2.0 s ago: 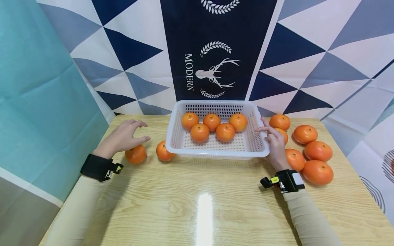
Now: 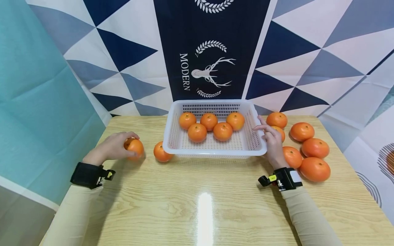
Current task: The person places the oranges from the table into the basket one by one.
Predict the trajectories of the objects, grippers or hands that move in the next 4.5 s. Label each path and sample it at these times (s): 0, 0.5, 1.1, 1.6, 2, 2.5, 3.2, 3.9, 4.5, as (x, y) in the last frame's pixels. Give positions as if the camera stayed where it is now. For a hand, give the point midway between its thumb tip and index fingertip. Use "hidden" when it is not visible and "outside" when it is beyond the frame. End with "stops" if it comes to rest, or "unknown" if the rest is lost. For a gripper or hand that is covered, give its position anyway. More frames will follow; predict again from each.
orange: (134, 148) (134, 133) (148, 126) (167, 124) (174, 126) (182, 133) (184, 140) (187, 144) (186, 144)
left hand: (144, 147) (144, 131) (159, 126) (177, 125) (184, 126) (193, 132) (194, 141) (197, 146) (197, 145)

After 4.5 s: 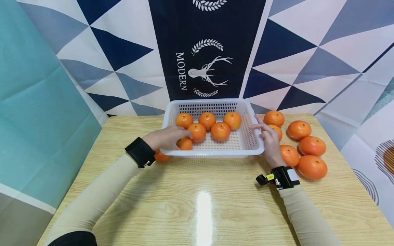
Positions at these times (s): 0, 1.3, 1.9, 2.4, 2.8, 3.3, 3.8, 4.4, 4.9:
orange: (161, 154) (161, 154) (161, 154) (161, 154) (160, 152) (160, 152) (159, 152) (147, 152) (145, 150)
left hand: (194, 145) (171, 132) (158, 138) (164, 144) (169, 145) (171, 151) (171, 151) (157, 151) (155, 149)

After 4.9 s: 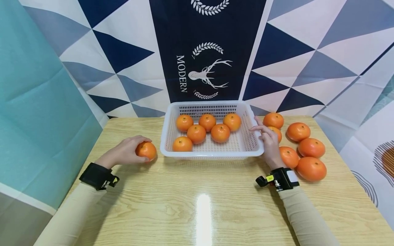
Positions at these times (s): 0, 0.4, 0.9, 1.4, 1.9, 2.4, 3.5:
orange: (146, 151) (143, 146) (146, 136) (161, 127) (183, 126) (204, 124) (212, 137)
left hand: (156, 150) (153, 144) (155, 133) (172, 125) (195, 127) (214, 124) (222, 137)

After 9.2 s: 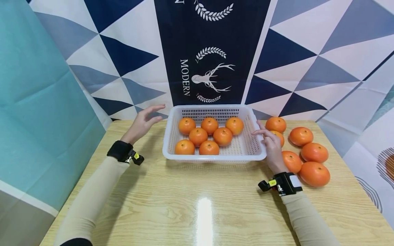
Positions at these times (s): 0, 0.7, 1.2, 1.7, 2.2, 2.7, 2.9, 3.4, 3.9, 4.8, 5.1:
orange: (292, 163) (292, 163) (292, 163) (292, 163) (292, 163) (292, 163) (292, 163) (292, 163) (286, 161) (286, 161) (284, 158)
left hand: (169, 112) (174, 123) (176, 125) (176, 129) stops
right hand: (264, 138) (264, 137) (264, 137) (264, 137) (265, 135) (279, 118) (288, 119) (291, 152) (285, 158) stops

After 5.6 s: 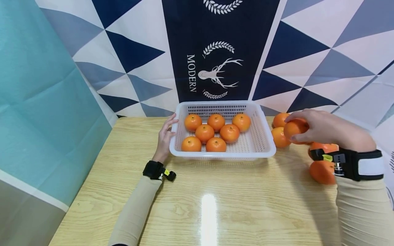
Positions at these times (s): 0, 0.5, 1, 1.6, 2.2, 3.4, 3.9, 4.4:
orange: (297, 131) (276, 125) (251, 126) (244, 133) (244, 141) (245, 145) stops
right hand: (295, 133) (274, 128) (251, 129) (244, 137) (243, 145) (246, 150) (247, 147) (250, 134)

